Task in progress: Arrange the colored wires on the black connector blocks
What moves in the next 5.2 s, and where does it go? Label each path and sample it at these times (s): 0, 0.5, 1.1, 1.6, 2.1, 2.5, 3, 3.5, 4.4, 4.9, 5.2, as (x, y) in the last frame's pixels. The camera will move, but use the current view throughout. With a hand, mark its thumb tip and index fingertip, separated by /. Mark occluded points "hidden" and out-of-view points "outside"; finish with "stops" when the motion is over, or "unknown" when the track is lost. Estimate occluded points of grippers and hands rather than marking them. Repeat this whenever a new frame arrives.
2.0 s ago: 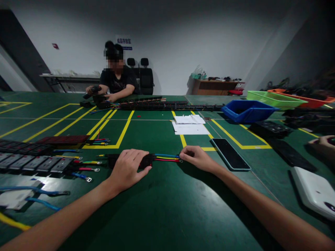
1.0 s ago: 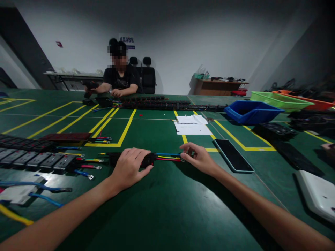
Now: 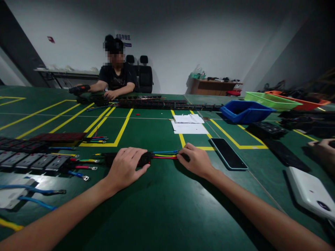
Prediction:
right hand: (178, 155)/(180, 157) (176, 155)/(176, 159) (177, 150)/(180, 154) (175, 155)/(182, 160) (179, 150)/(186, 162) (179, 151)/(182, 159) (175, 157)/(181, 163) (177, 153)/(180, 157) (196, 143)/(203, 141) (217, 149)/(228, 145) (217, 148)/(225, 142)

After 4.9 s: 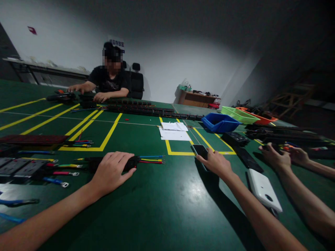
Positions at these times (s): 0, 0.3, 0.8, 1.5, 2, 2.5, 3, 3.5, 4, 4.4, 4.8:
right hand: (197, 154)/(206, 151) (198, 154)/(204, 149) (162, 156)/(164, 154) (163, 156)/(163, 159) (161, 157)/(164, 161) (162, 156)/(163, 156) (162, 157)/(162, 159) (162, 155)/(164, 159) (162, 157)/(162, 160) (161, 157)/(165, 163) (162, 157)/(166, 166)

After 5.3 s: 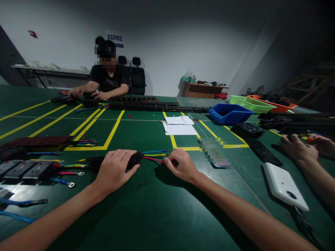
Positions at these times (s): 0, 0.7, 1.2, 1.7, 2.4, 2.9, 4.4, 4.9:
right hand: (166, 158)/(171, 166) (167, 153)/(169, 157) (168, 151)/(169, 148) (167, 154)/(167, 157) (167, 154)/(167, 157) (167, 151)/(168, 150) (170, 150)/(169, 149) (170, 151)/(169, 155)

